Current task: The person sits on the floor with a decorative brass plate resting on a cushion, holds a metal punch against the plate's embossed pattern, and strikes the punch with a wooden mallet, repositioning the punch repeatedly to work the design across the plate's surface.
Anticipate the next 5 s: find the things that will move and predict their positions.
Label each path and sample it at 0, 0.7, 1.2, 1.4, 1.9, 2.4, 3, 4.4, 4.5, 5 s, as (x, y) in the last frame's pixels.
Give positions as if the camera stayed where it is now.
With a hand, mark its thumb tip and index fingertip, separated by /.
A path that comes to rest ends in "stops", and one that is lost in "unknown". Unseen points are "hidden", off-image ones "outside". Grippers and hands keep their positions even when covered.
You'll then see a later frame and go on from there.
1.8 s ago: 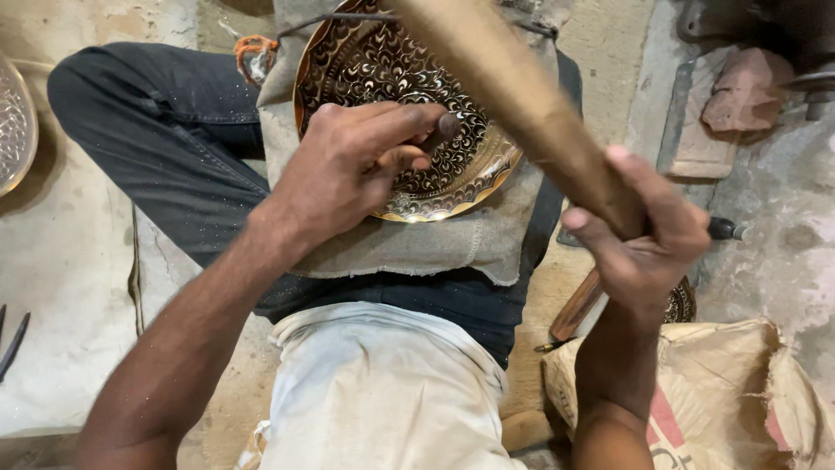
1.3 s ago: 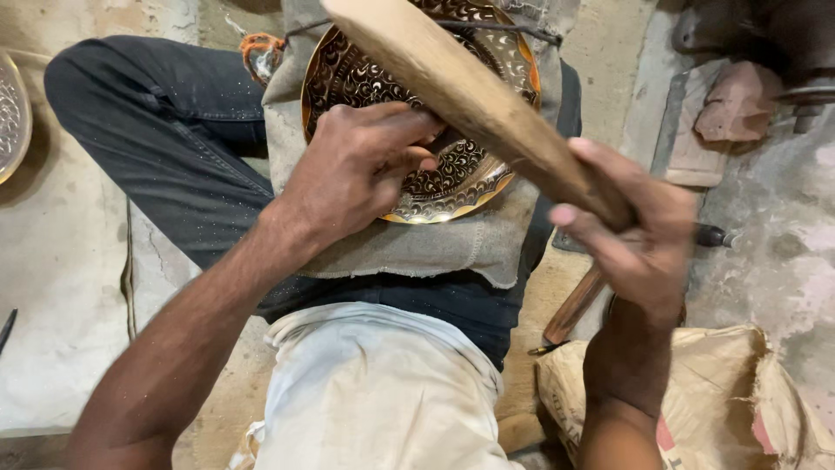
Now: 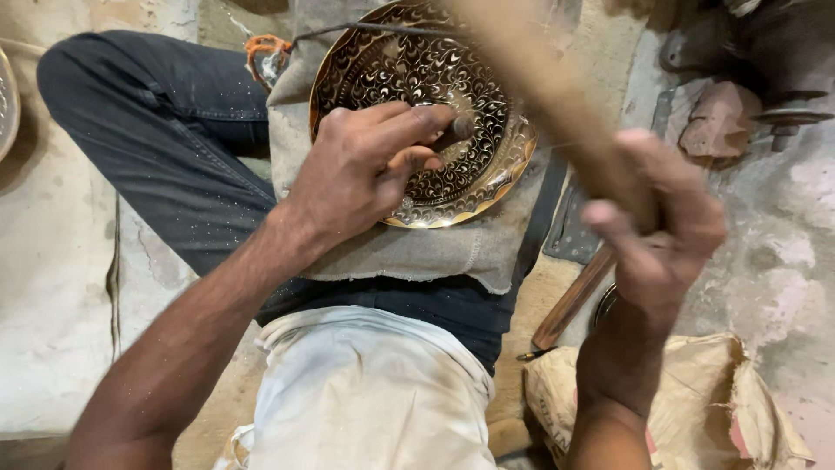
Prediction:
wooden mallet stick: (558, 102) (495, 114) (555, 106) (518, 106) (540, 110) (500, 121) (487, 102) (502, 115) (559, 114) (488, 135)
metal punch: (453, 133) (449, 138) (460, 136) (459, 136) (460, 136) (453, 142) (442, 130) (444, 134) (445, 134) (435, 150)
left hand: (432, 148)/(452, 120) (434, 149)/(458, 115) (438, 155)/(459, 122) (427, 150)/(463, 115) (432, 150)/(460, 118) (408, 148)/(454, 124) (405, 143)/(437, 106) (407, 148)/(446, 112) (405, 147)/(445, 114) (401, 159)/(436, 141)
right hand: (591, 202)/(631, 157) (567, 223)/(605, 169) (583, 223)/(618, 161) (574, 218)/(601, 174) (577, 230)/(608, 172) (545, 240)/(582, 182) (549, 202)/(593, 148) (551, 236)/(586, 176) (539, 240)/(569, 180) (526, 258)/(563, 204)

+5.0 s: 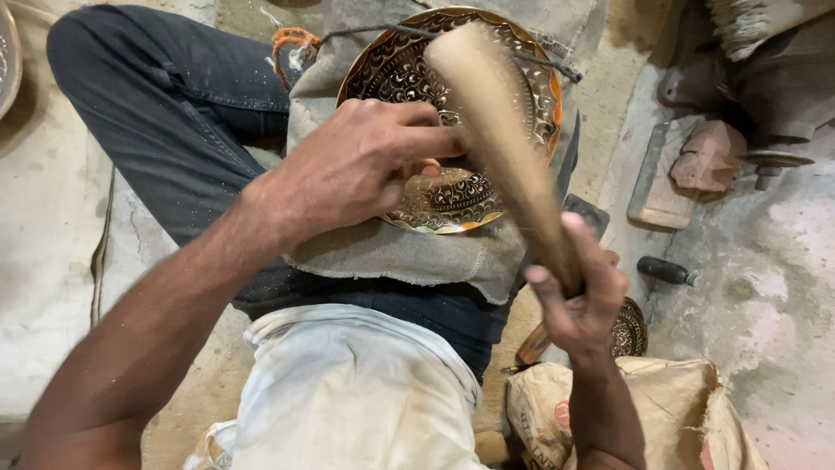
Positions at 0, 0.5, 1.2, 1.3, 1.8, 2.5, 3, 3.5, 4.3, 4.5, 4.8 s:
wooden mallet stick: (506, 150) (541, 123) (467, 106) (566, 122) (569, 134) (578, 136) (575, 136) (532, 135) (560, 146) (499, 134) (476, 140)
metal punch: (459, 161) (443, 122) (415, 128) (425, 120) (423, 122) (430, 124) (432, 126) (438, 130) (441, 137) (438, 139) (437, 149)
left hand: (425, 166)/(462, 152) (434, 151)/(446, 110) (407, 135)/(428, 110) (403, 137)/(430, 110) (400, 136)/(430, 107) (407, 139)/(436, 110) (401, 137)/(436, 109) (420, 152)/(435, 120) (418, 155)/(437, 125) (414, 159)/(441, 126) (409, 160)/(437, 141)
right hand: (533, 273)/(573, 223) (548, 227)/(606, 183) (533, 211)/(577, 155) (557, 208)/(617, 149) (545, 215)/(592, 157) (555, 209)/(613, 154) (562, 218)/(610, 163) (538, 227)/(585, 176) (552, 239)/(594, 186) (539, 242)/(568, 194) (507, 262)/(541, 211)

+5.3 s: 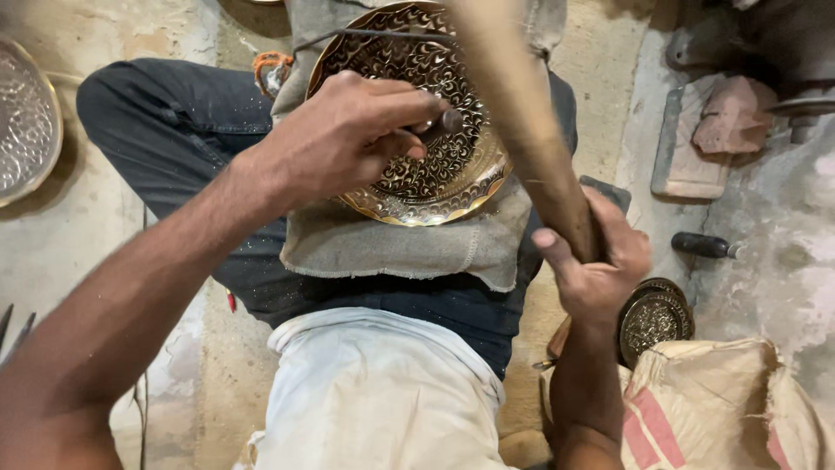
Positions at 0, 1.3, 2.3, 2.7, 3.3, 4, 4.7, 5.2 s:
wooden mallet stick: (528, 128) (583, 105) (694, 117) (589, 100) (538, 109) (569, 37) (433, 99) (554, 81)
metal punch: (441, 127) (456, 128) (460, 131) (460, 132) (457, 136) (341, 109) (405, 160) (408, 158)
left hand: (419, 140)/(447, 118) (421, 137)/(468, 109) (427, 141)/(464, 115) (423, 139)/(461, 119) (419, 147)/(460, 120) (370, 151)/(362, 105) (402, 184)/(409, 138) (388, 185)/(407, 138)
right hand: (533, 230)/(581, 190) (542, 217)/(562, 176) (560, 227)/(580, 179) (556, 227)/(568, 177) (536, 227)/(553, 187) (504, 80)/(562, 43) (526, 209)/(550, 127) (549, 178)/(560, 115)

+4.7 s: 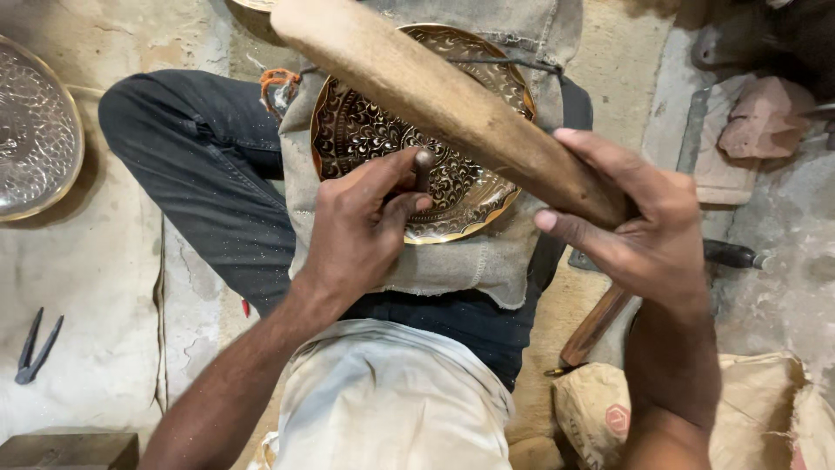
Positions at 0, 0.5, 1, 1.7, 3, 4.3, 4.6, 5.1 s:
wooden mallet stick: (450, 111) (577, 95) (607, 100) (558, 118) (528, 101) (488, 139) (504, 113) (611, 103)
metal punch: (421, 171) (424, 168) (427, 166) (433, 168) (439, 169) (421, 169) (417, 162) (426, 156)
left hand: (418, 194)/(425, 149) (404, 195)/(424, 149) (410, 192)/(422, 148) (416, 190)/(433, 156) (426, 193)/(439, 160) (409, 192)/(430, 154) (409, 184)/(426, 145) (413, 182)/(423, 137)
right hand: (545, 223)/(571, 140) (570, 193)/(582, 130) (572, 190)/(611, 104) (571, 209)/(590, 134) (576, 190)/(581, 113) (576, 228)/(584, 164) (563, 222)/(592, 160) (587, 178)/(633, 106)

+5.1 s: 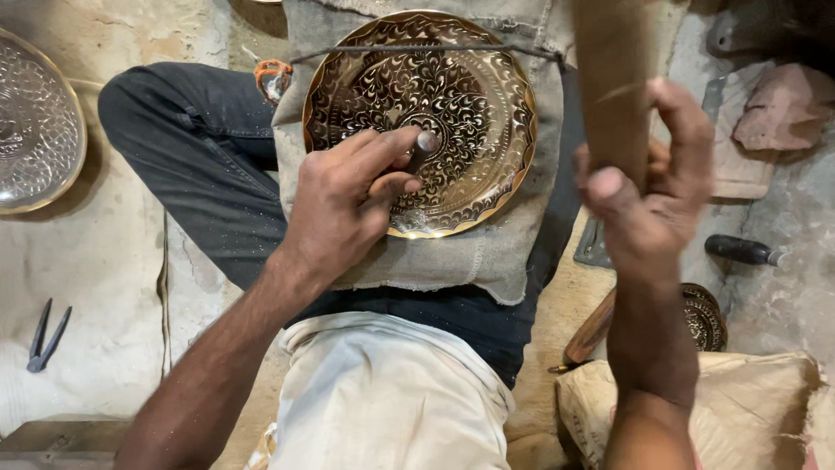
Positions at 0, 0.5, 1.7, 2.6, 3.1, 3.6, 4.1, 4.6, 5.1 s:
wooden mallet stick: (613, 91) (582, 99) (465, 109) (467, 160) (487, 85) (443, 96) (417, 107) (441, 112) (534, 130)
metal punch: (421, 149) (424, 150) (423, 152) (409, 169) (406, 143) (411, 140) (408, 152) (413, 142) (416, 143)
left hand: (409, 175)/(419, 129) (407, 171)/(424, 131) (390, 166)/(429, 127) (399, 168)/(416, 157) (399, 165)/(406, 122) (406, 161)/(411, 125) (399, 160)/(411, 128) (392, 162)/(413, 129) (400, 163)/(414, 134)
right hand: (587, 171)/(636, 95) (581, 186)/(615, 117) (551, 218)/(567, 155) (556, 255)/(570, 196) (546, 186)/(585, 114) (543, 184)/(551, 117) (539, 194)/(568, 115) (536, 201)/(554, 132) (532, 211)/(555, 135)

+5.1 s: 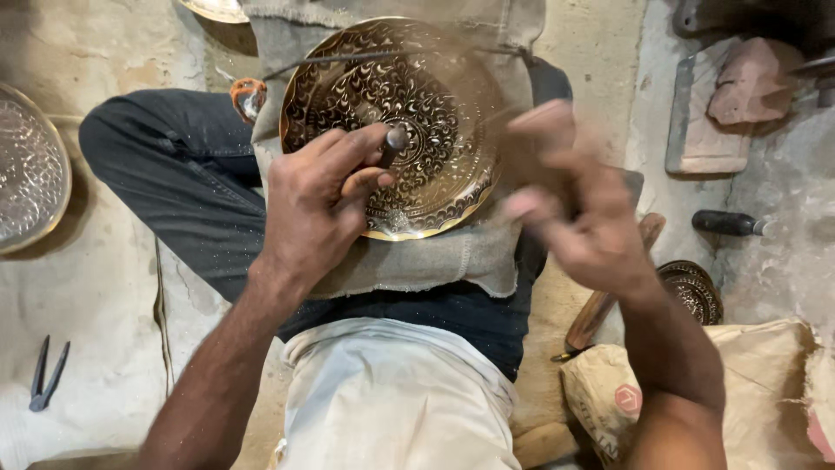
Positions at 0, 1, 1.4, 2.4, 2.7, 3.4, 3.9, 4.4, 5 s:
wooden mallet stick: (502, 124) (508, 97) (531, 101) (442, 114) (432, 139) (447, 119) (385, 134) (394, 113) (484, 103)
metal punch: (390, 148) (386, 149) (390, 149) (393, 155) (387, 164) (380, 154) (355, 167) (360, 157) (363, 150)
left hand: (376, 168)/(387, 138) (379, 173)/(380, 145) (383, 173)/(384, 130) (368, 175)/(391, 145) (362, 175)/(395, 137) (364, 176)/(376, 145) (357, 172)/(349, 135) (360, 174)/(353, 143) (364, 170)/(363, 133)
right hand: (509, 203)/(523, 127) (515, 203)/(530, 129) (540, 198)/(560, 134) (524, 226)/(534, 162) (524, 237)/(533, 176) (520, 238)/(540, 171) (503, 190)/(506, 117) (501, 186)/(503, 115) (509, 189)/(502, 120)

